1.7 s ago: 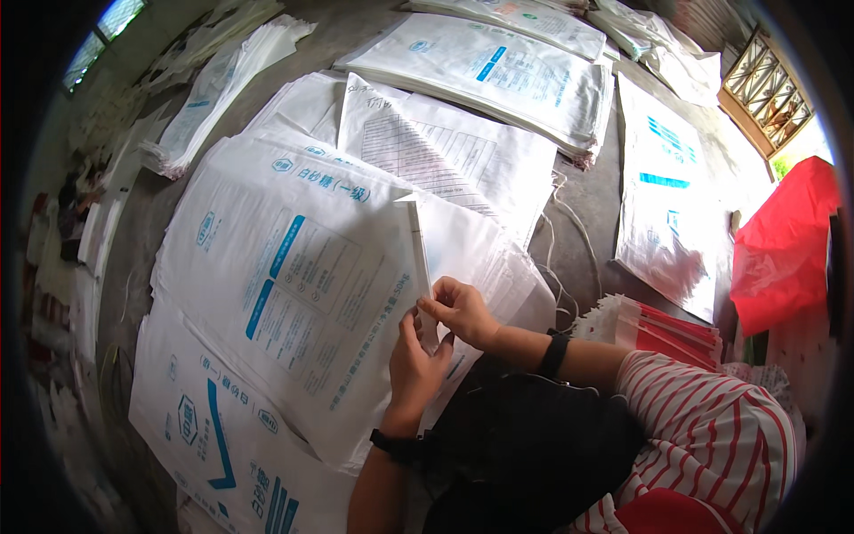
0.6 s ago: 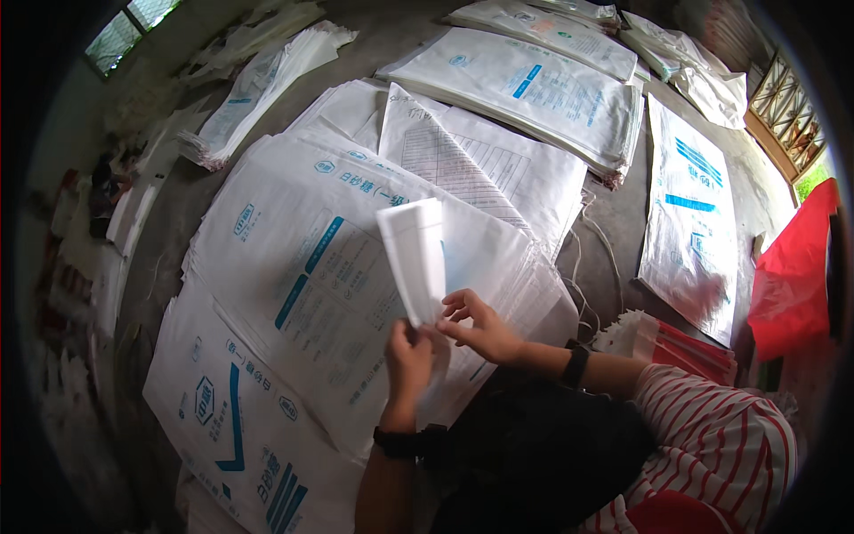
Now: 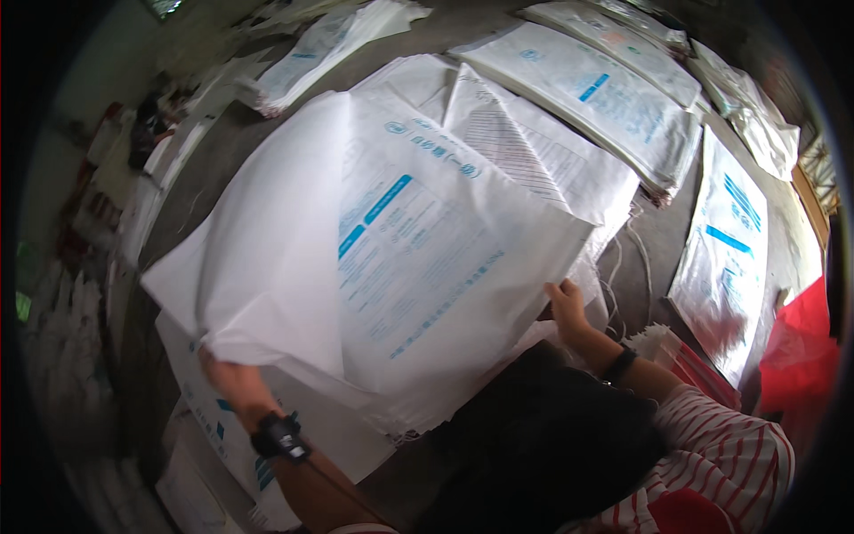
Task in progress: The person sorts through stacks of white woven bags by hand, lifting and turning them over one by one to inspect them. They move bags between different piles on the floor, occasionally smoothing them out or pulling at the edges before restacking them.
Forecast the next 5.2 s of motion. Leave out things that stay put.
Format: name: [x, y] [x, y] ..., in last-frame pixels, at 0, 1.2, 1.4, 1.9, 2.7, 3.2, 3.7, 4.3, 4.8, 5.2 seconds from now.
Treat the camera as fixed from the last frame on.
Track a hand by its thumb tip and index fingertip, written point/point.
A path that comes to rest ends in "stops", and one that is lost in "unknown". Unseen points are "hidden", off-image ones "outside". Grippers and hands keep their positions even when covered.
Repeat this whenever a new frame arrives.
white woven bag with blue print and a blank side: [278, 247] [258, 378] [265, 370] [259, 375] [248, 397] [261, 383] [243, 379] [243, 379] [243, 379] hidden
white woven bag with blue print on both sides: [420, 254] [381, 249] [389, 246] [383, 248] [382, 256] [390, 254] [381, 261] [355, 219] [224, 324] [242, 373]
left hand: [223, 333]/[226, 325] [333, 512]/[313, 514] [334, 509]/[315, 511] [321, 506]/[310, 509] [310, 512]/[317, 506] [298, 503]/[310, 496] [397, 421]/[387, 402] [333, 263]/[343, 268] [225, 476]/[214, 478] [296, 505]/[287, 511]
right hand: [546, 284]/[538, 284] [543, 279]/[541, 283] [546, 279]/[543, 283] [545, 279]/[543, 286] [542, 276]/[543, 282] [547, 278]/[545, 283] [509, 296]/[515, 294] [495, 301]/[498, 298] [502, 304]/[502, 300] [495, 309]/[496, 306]

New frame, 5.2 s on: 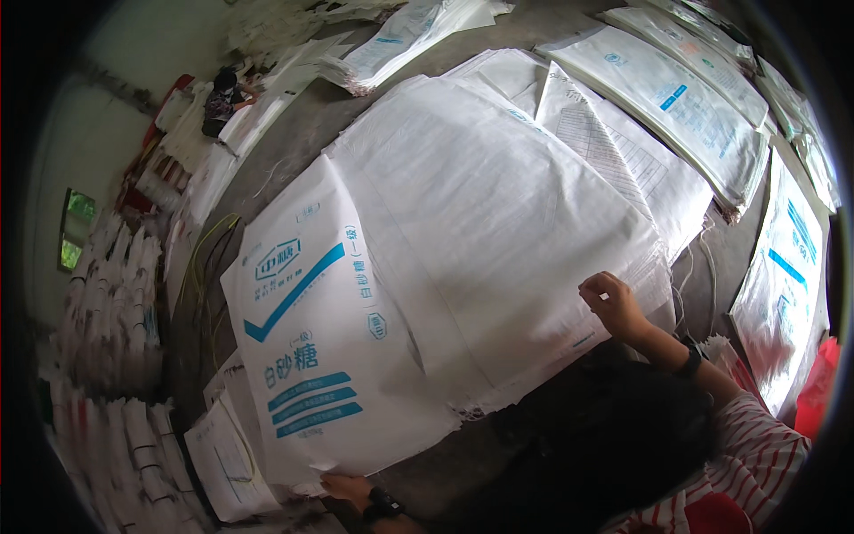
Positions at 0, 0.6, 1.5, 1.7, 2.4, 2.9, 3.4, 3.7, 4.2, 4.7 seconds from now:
white woven bag with blue print on both sides: [320, 327] [332, 337] [323, 340] [323, 340] [316, 354] [343, 339] [354, 316] stops
white woven bag with blue print and a blank side: [487, 234] [487, 234] [487, 234] [487, 234] [487, 234] [487, 234] [524, 219] [515, 204] [502, 210] [326, 231]
left hand: [339, 468]/[328, 472] [348, 480]/[348, 477] [350, 479]/[351, 474] [350, 480]/[350, 474] [349, 481]/[354, 478] [333, 470]/[342, 468] [340, 460]/[336, 461] [481, 369]/[462, 352] [559, 287]/[549, 281] [284, 331]/[279, 321]
right hand: [585, 293]/[586, 291] [587, 293]/[589, 293] [594, 293]/[595, 296] [595, 292]/[595, 296] [590, 295]/[588, 298] [619, 283]/[618, 284] [629, 271]/[629, 273] [591, 274]/[588, 284] [585, 282]/[587, 293] [583, 289]/[580, 301]

